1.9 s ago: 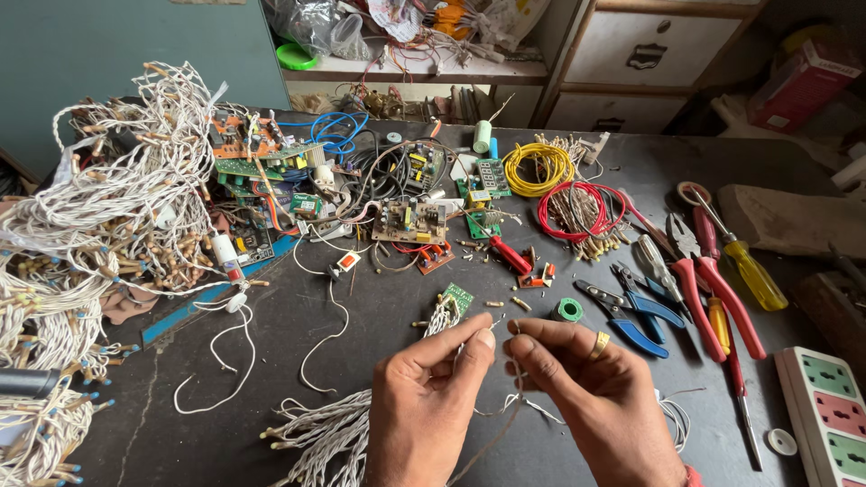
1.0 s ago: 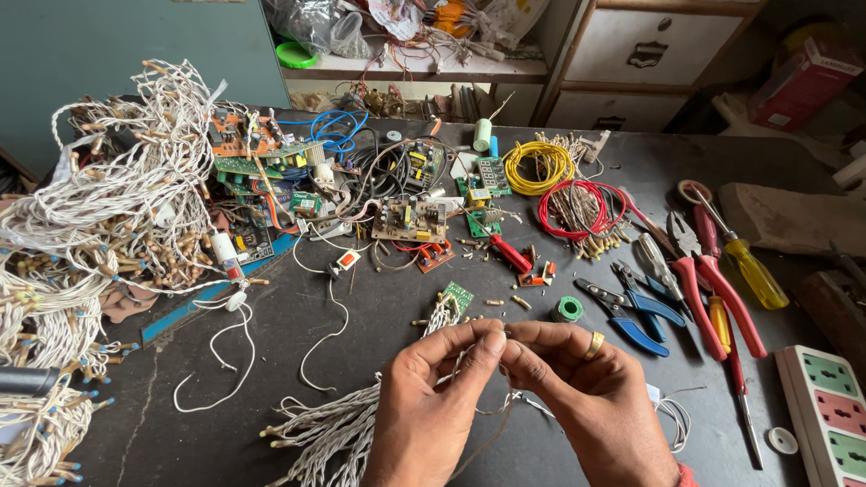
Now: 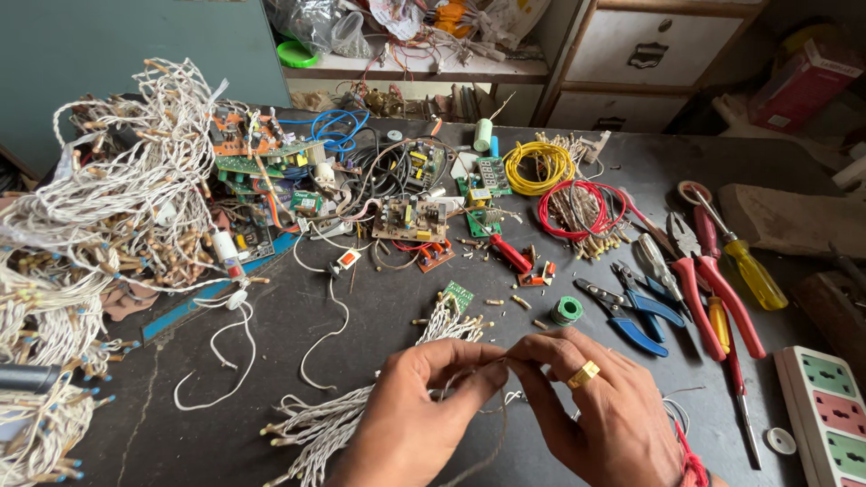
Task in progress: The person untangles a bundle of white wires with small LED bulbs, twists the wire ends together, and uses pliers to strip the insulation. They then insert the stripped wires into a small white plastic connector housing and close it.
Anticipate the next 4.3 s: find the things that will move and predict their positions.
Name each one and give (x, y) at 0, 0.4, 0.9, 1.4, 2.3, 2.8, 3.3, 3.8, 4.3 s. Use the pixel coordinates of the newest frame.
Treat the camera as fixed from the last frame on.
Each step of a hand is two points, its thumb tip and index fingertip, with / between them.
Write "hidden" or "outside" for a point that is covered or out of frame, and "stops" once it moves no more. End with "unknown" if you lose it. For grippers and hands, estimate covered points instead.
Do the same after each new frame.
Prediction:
bundle of white wires with small LED bulbs: (355, 410) (355, 410) (355, 410) (355, 410) (355, 410) (355, 410) (355, 410) (399, 364) (429, 359)
small square green circuit board: (457, 296) (457, 296) (457, 296) (457, 296) (457, 296) (457, 296) (445, 291) (477, 260) (477, 260)
left hand: (503, 373)/(507, 368) (483, 352)/(485, 344) (492, 358)/(495, 337) (489, 360)/(491, 338) (493, 365)/(493, 353) (483, 419)/(487, 401) (468, 430)/(472, 422) (461, 357)/(433, 325) (435, 372)/(418, 330)
right hand: (524, 371)/(524, 348) (521, 359)/(509, 348) (528, 376)/(528, 350) (524, 367)/(517, 339) (520, 365)/(525, 344) (494, 307)/(495, 288) (465, 300)/(463, 288) (525, 303)/(525, 293) (509, 398)/(516, 377)

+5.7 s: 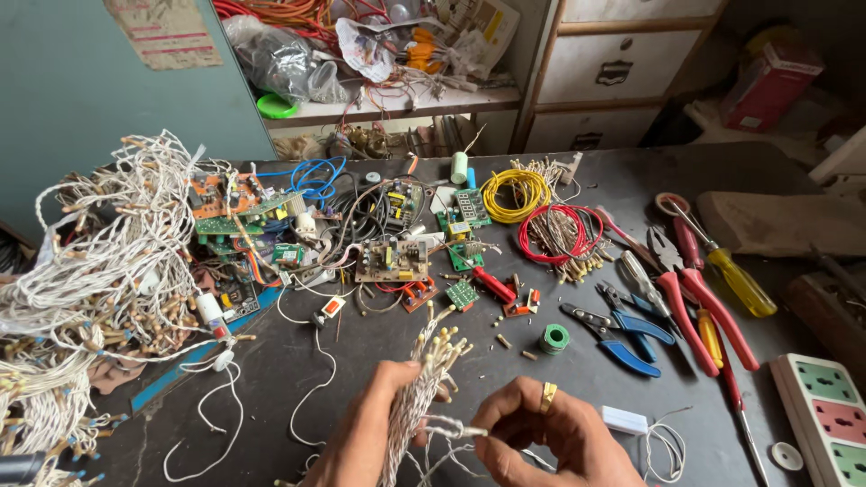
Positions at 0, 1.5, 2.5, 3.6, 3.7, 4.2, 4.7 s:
bundle of white wires with small LED bulbs: (410, 413) (439, 415) (442, 423) (462, 419) (460, 420) (439, 417) (399, 403)
left hand: (403, 370)/(424, 394) (458, 421)/(472, 389) (460, 408)/(464, 389) (466, 400)/(471, 394) (462, 394)/(465, 395) (464, 463)/(440, 361) (459, 395)/(414, 340)
right hand: (483, 452)/(481, 430) (488, 397)/(481, 368) (497, 400)/(486, 374) (509, 375)/(486, 370) (519, 363)/(489, 361) (500, 379)/(478, 357) (628, 432)/(626, 398)

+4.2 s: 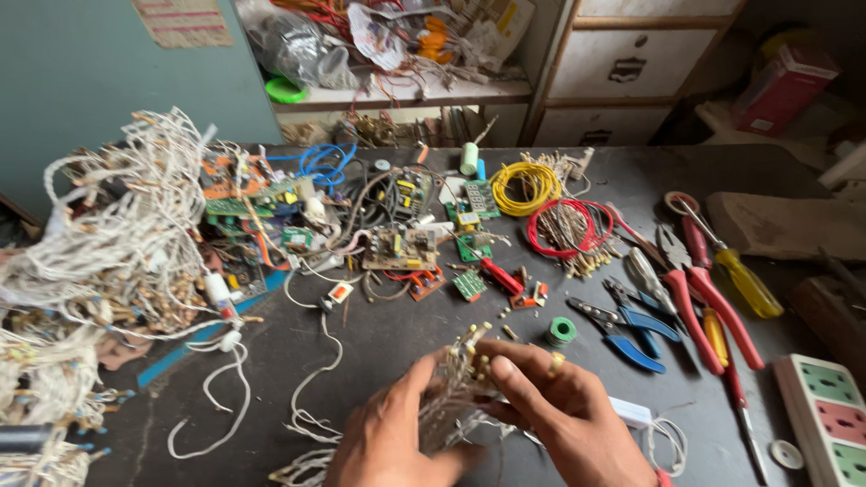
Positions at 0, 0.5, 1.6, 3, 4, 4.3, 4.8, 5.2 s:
bundle of white wires with small LED bulbs: (444, 406) (405, 390) (405, 390) (405, 393) (362, 407) stops
small white plastic housing with circuit and leads: (629, 413) (623, 412) (568, 328) (695, 324) (557, 344) (554, 351) (497, 372) (502, 379)
white plastic housing cover: (629, 409) (623, 409) (567, 325) (695, 321) (558, 341) (554, 348) (504, 368) (509, 375)
left hand: (466, 452)/(445, 351) (465, 385)/(422, 329) (464, 361)/(451, 292) (429, 407)/(397, 365) (354, 313)/(369, 318) (484, 395)/(462, 429) (508, 392)/(515, 364) (510, 397)/(516, 367)
right hand: (506, 371)/(484, 348) (629, 428)/(628, 395) (614, 325)/(581, 316) (723, 287)/(694, 310) (609, 322)/(567, 330) (613, 329)/(571, 340) (546, 387)/(529, 366) (524, 417)/(501, 357)

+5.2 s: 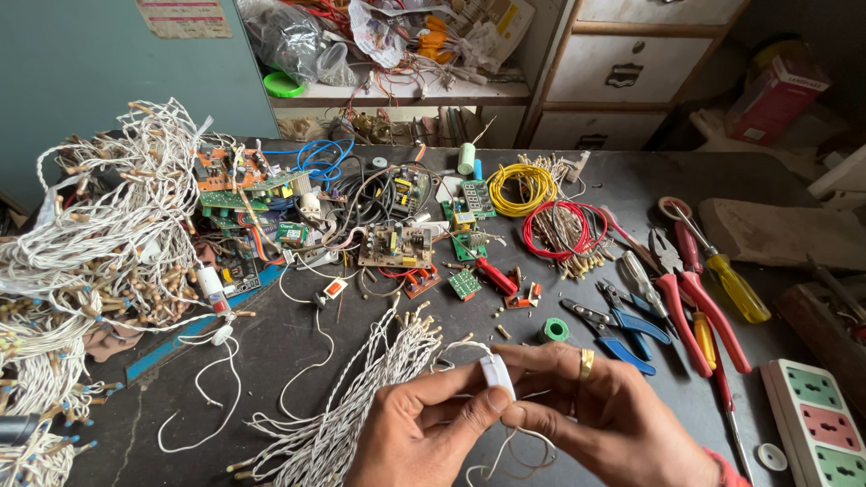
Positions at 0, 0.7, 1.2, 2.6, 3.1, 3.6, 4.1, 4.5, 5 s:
white plastic housing cover: (502, 375) (535, 368) (545, 402) (547, 401) (531, 355) (524, 365) (512, 378) (535, 352) (524, 358)
left hand: (503, 396)/(508, 367) (482, 391)/(509, 379) (482, 395)/(509, 375) (468, 370)/(492, 375) (468, 364)/(489, 380) (471, 365)/(484, 374) (471, 363)/(484, 376) (467, 355)/(483, 364) (475, 355)/(478, 366)
right hand: (516, 416)/(494, 357) (569, 377)/(527, 340) (548, 383)/(536, 345) (537, 424)/(539, 379) (557, 365)/(529, 320) (548, 389)/(526, 336) (528, 412)/(514, 353) (563, 367)/(533, 322) (550, 377)/(524, 328)

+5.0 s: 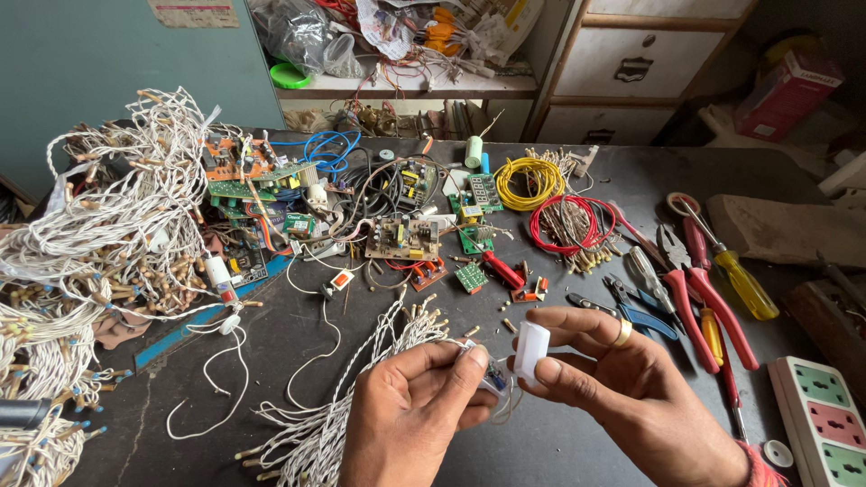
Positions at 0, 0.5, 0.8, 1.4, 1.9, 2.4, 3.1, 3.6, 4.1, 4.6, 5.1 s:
small white plastic housing with circuit and leads: (491, 372) (490, 376) (491, 376) (494, 375) (493, 369) (499, 362) stops
white plastic housing cover: (530, 352) (525, 358) (522, 361) (509, 363) (505, 363) (508, 360) (510, 357) (510, 352) (513, 352) (513, 353) (503, 353)
left hand: (480, 348)/(484, 359) (483, 348)/(483, 358) (484, 350)/(484, 359) (491, 358)/(485, 356) (487, 367)/(490, 351) (489, 370)/(493, 342) (490, 381)/(488, 341) (493, 375)/(462, 308) (490, 378)/(487, 331) (490, 377)/(487, 333) (494, 370)/(476, 319)
right hand: (556, 371)/(530, 322) (550, 377)/(526, 326) (553, 383)/(529, 334) (533, 391)/(514, 340) (526, 390)/(507, 345) (527, 390)/(511, 344) (525, 390)/(510, 350) (527, 392)/(524, 343) (525, 387)/(522, 327) (523, 389)/(514, 334) (517, 400)/(502, 342)

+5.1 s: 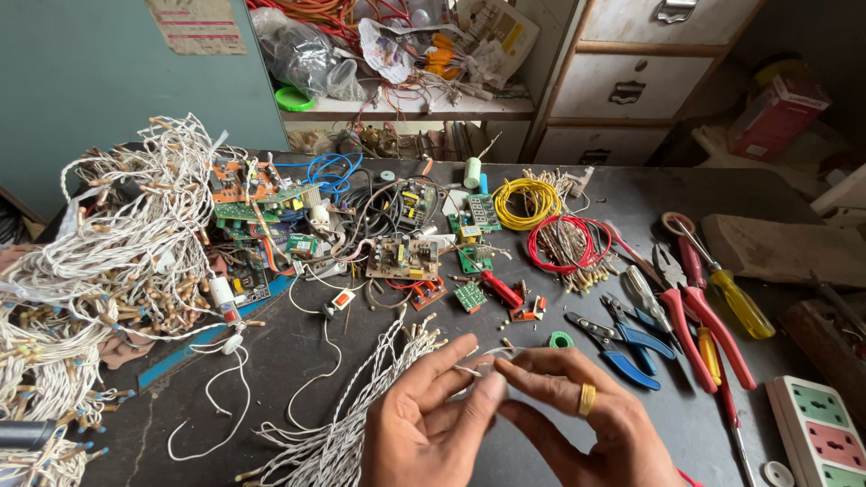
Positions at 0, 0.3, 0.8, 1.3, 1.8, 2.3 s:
small white plastic housing with circuit and leads: (498, 375) (505, 380) (470, 366) (506, 359) (508, 386) (500, 382)
white plastic housing cover: (502, 372) (507, 376) (472, 364) (507, 356) (509, 383) (502, 378)
left hand: (494, 389)/(475, 337) (483, 383)/(483, 345) (447, 362)/(427, 332) (513, 420)/(501, 378) (483, 398)/(488, 392) (461, 389)/(470, 378)
right hand: (516, 419)/(501, 360) (525, 400)/(514, 376) (541, 415)/(521, 407) (570, 376)/(535, 372) (556, 390)/(543, 380) (564, 402)/(558, 385)

